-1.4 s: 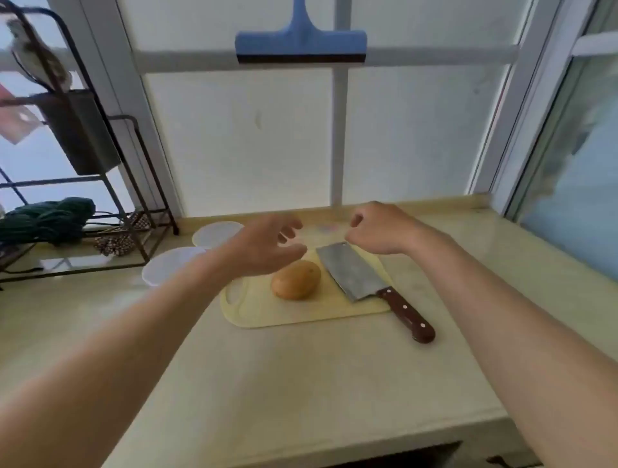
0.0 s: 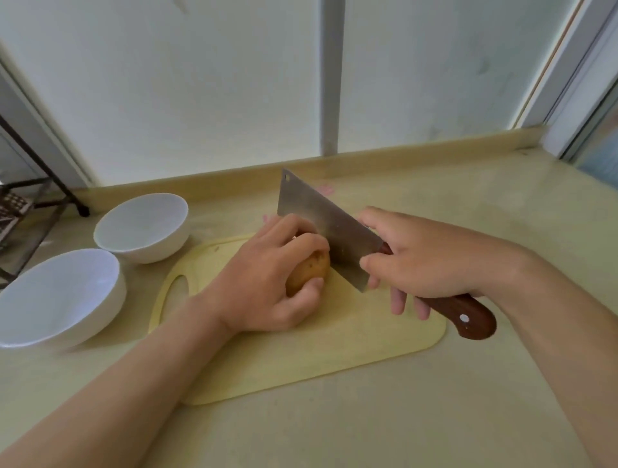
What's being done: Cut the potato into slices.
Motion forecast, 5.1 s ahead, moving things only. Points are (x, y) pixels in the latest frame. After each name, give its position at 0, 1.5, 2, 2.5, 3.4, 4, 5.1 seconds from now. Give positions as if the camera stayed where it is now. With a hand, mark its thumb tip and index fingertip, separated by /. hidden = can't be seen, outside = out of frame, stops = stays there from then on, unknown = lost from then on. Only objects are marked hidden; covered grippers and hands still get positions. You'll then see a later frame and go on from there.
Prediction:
steel cleaver with brown wooden handle: (343, 236) (345, 244) (335, 236) (339, 237) (332, 253) (336, 239) (348, 242)
right hand: (368, 254)/(352, 243) (384, 233)/(391, 248) (376, 220)/(369, 233) (370, 236)/(306, 173) (347, 251)/(291, 197) (370, 234)/(305, 177) (387, 231)/(318, 176)

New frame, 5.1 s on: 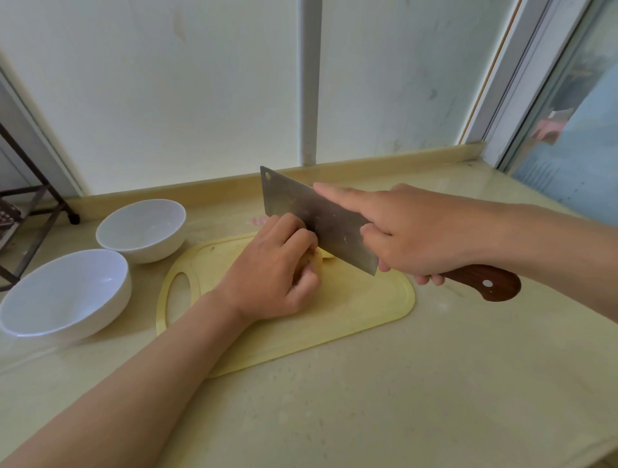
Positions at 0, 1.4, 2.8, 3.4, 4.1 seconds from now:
steel cleaver with brown wooden handle: (337, 227) (321, 222) (334, 226) (325, 247) (316, 220)
right hand: (366, 219)/(309, 178) (349, 218)/(297, 171) (362, 220)/(305, 177) (346, 245)/(297, 210) (343, 215)/(291, 169)

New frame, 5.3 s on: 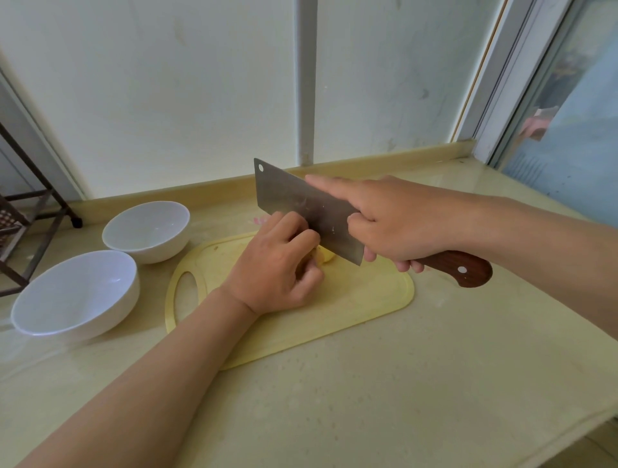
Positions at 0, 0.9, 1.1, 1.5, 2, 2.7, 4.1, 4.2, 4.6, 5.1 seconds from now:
steel cleaver with brown wooden handle: (326, 216) (321, 243) (321, 242) (319, 224) (320, 215) (323, 218) (319, 248) (320, 247) (317, 243) (317, 240)
left hand: (312, 255)/(308, 249) (311, 255)/(309, 251) (310, 257)/(309, 251) (310, 256)/(308, 248) (310, 254)/(306, 248) (309, 251)/(303, 251) (305, 247)/(304, 253) (305, 248)/(304, 254) (291, 285)/(308, 253) (292, 288)/(308, 253)
right hand: (353, 211)/(301, 165) (335, 239)/(289, 209) (334, 240)/(288, 207) (346, 217)/(296, 176) (352, 204)/(291, 162) (353, 208)/(295, 164) (333, 247)/(287, 209) (333, 247)/(287, 210) (339, 248)/(295, 210) (344, 238)/(294, 197)

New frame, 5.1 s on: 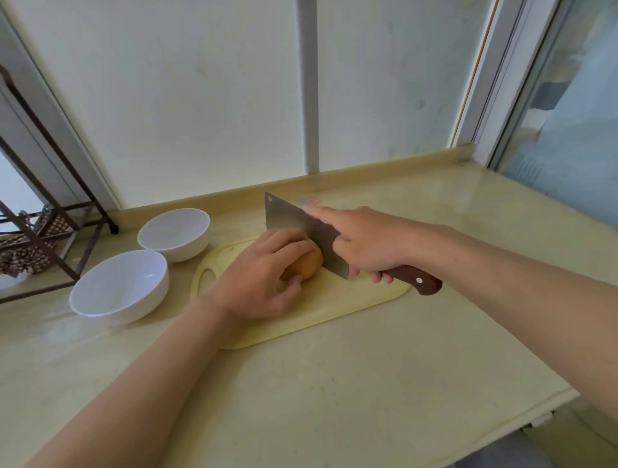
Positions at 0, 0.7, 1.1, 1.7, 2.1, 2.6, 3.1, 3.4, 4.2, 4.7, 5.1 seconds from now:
steel cleaver with brown wooden handle: (320, 236) (316, 223) (315, 218) (312, 217) (312, 218) (318, 222) (316, 245) (313, 243) (310, 220) stops
right hand: (343, 234)/(299, 200) (341, 215)/(296, 180) (340, 211)/(294, 174) (338, 210)/(288, 173) (338, 210)/(288, 173) (344, 212)/(294, 175) (333, 243)/(290, 214) (330, 245)/(289, 214) (337, 215)/(286, 177) (340, 211)/(287, 173) (337, 211)/(280, 175)

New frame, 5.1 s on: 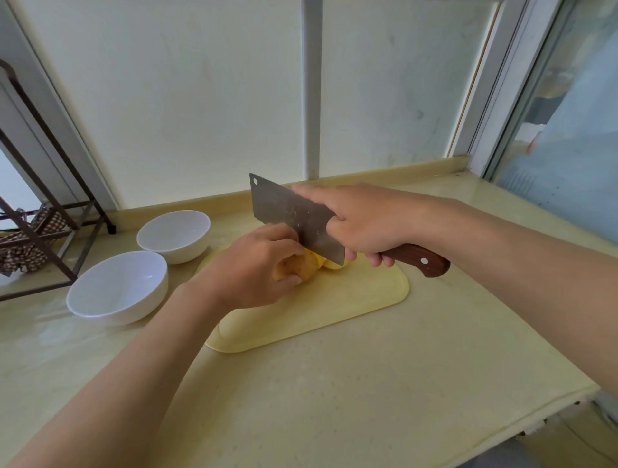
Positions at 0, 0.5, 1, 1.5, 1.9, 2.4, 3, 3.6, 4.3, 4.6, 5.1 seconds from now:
steel cleaver with brown wooden handle: (311, 223) (311, 226) (313, 232) (311, 252) (304, 237) (304, 226) (303, 220) (303, 227) (305, 234) (296, 250) (299, 247)
right hand: (340, 216)/(284, 180) (336, 221)/(282, 186) (334, 227)/(289, 192) (330, 256)/(286, 219) (323, 234)/(280, 200) (332, 222)/(281, 183) (332, 215)/(280, 177) (328, 222)/(278, 187) (327, 229)/(282, 190) (318, 256)/(275, 219) (321, 250)/(282, 211)

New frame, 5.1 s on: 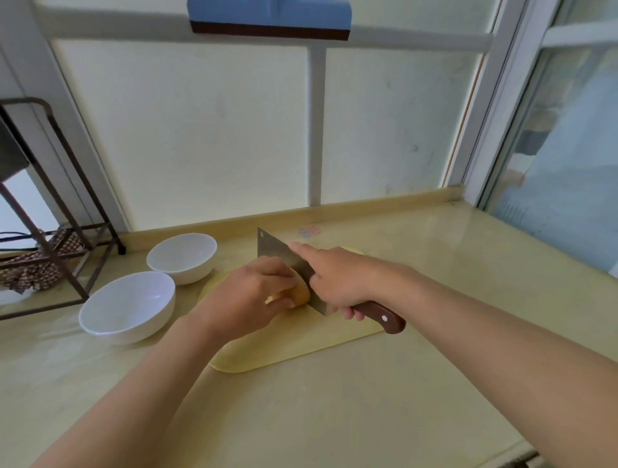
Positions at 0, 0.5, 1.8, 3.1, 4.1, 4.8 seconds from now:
steel cleaver with brown wooden handle: (301, 270) (302, 255) (301, 261) (299, 257) (296, 255) (290, 259)
left hand: (293, 303)/(300, 285) (285, 305)/(291, 288) (286, 302)/(291, 287) (283, 301)/(291, 287) (284, 300)/(287, 293) (285, 297)/(285, 293)
right hand: (322, 273)/(285, 236) (329, 251)/(287, 210) (327, 260)/(282, 218) (328, 255)/(287, 212) (326, 252)/(282, 210) (317, 252)/(269, 215)

